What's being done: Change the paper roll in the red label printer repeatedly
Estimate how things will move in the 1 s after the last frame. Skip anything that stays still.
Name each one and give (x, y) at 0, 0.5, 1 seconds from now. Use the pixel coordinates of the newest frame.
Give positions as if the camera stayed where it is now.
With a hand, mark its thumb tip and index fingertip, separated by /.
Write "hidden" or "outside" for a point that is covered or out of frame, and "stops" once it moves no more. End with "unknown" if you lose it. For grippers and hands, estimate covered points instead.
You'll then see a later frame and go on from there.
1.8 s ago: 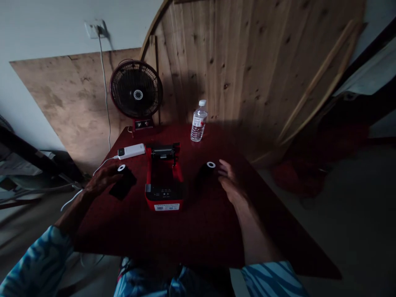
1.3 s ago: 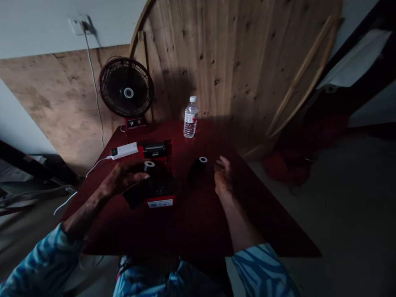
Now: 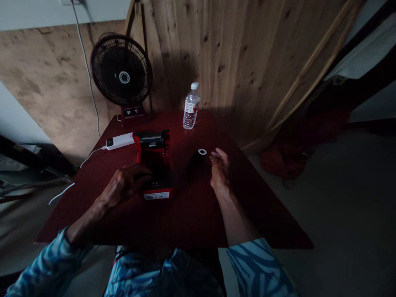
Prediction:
left hand: (150, 180)/(152, 174) (146, 193)/(151, 191) (147, 196)/(154, 189)
right hand: (212, 154)/(214, 150) (211, 153)/(213, 145) (174, 137)/(165, 140)

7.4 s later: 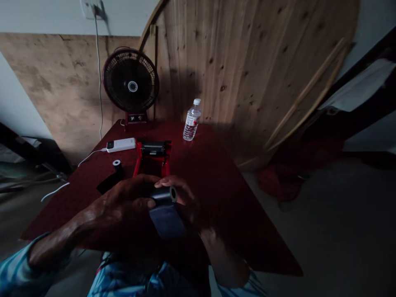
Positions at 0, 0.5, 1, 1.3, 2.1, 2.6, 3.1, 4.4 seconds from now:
red label printer with black lid: (152, 167) (152, 167) (152, 167) (152, 167) (152, 167) (152, 167) (150, 180) (155, 182)
black paper roll with white core: (163, 196) (150, 169) hidden hidden hidden hidden hidden hidden
left hand: (154, 201)/(162, 186) (143, 173)/(147, 167) (152, 168)/(155, 172) (152, 170)/(159, 170) (142, 182)/(146, 182) (137, 204)/(151, 199) (138, 208)/(150, 201) unknown
right hand: (173, 205)/(162, 188) (189, 167)/(188, 161) (184, 168)/(183, 164) (187, 168)/(185, 163) (182, 169)/(182, 166) (186, 160)/(183, 156) (176, 161)/(168, 165) (173, 173)/(173, 167)

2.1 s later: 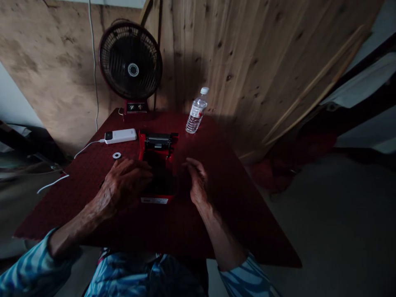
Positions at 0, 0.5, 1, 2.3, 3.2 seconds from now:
left hand: (147, 178)/(152, 178) (142, 201)/(157, 196) (143, 206)/(156, 199) unknown
right hand: (188, 164)/(187, 161) (192, 154)/(188, 150) (183, 156)/(173, 159) (178, 167)/(176, 161) (180, 168)/(175, 160)

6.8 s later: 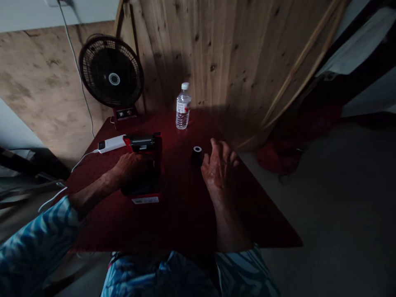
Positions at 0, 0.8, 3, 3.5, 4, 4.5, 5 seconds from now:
red label printer with black lid: (145, 174) (145, 174) (150, 177) (153, 176) (149, 175) (141, 172) (141, 172)
left hand: (147, 166)/(154, 163) (137, 181)/(140, 179) (128, 180)/(132, 154) (131, 181)/(132, 156) (128, 176)/(130, 156) (141, 158)/(147, 162) (149, 169)/(154, 166)
right hand: (208, 155)/(210, 140) (181, 161)/(174, 148) unknown

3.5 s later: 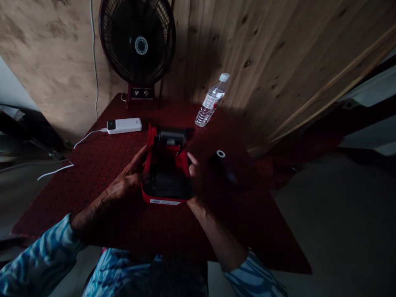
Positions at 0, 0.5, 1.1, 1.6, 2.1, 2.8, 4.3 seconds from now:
red label printer with black lid: (167, 172) (164, 171) (156, 166) (156, 166) (165, 172) stops
black paper roll with white core: hidden hidden hidden hidden (185, 162) (216, 160) (220, 157)
left hand: (149, 177)/(150, 146) (146, 171)/(148, 145) (160, 151)/(163, 155) (166, 164)/(170, 161) (183, 167)/(186, 155) (136, 146)/(134, 138) (134, 161)/(137, 161)
right hand: (191, 164)/(185, 153) (190, 163)/(186, 152) (187, 160)/(182, 149) (188, 160)/(181, 149) (196, 167)/(194, 152) (211, 165)/(218, 151) (214, 155)/(215, 149)

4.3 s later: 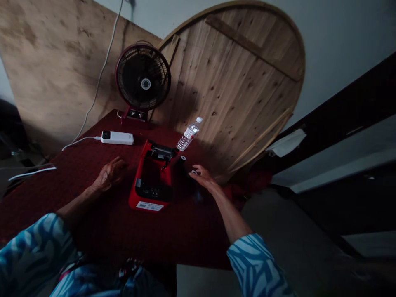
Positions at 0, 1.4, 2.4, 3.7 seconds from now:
black paper roll with white core: (194, 175) (152, 175) hidden hidden
left hand: (125, 168)/(128, 169) (148, 175)/(156, 170) (157, 181)/(160, 173) (151, 204)/(155, 197)
right hand: (191, 173)/(191, 168) (187, 186)/(183, 181) (174, 196)/(167, 191) (183, 155)/(176, 150)

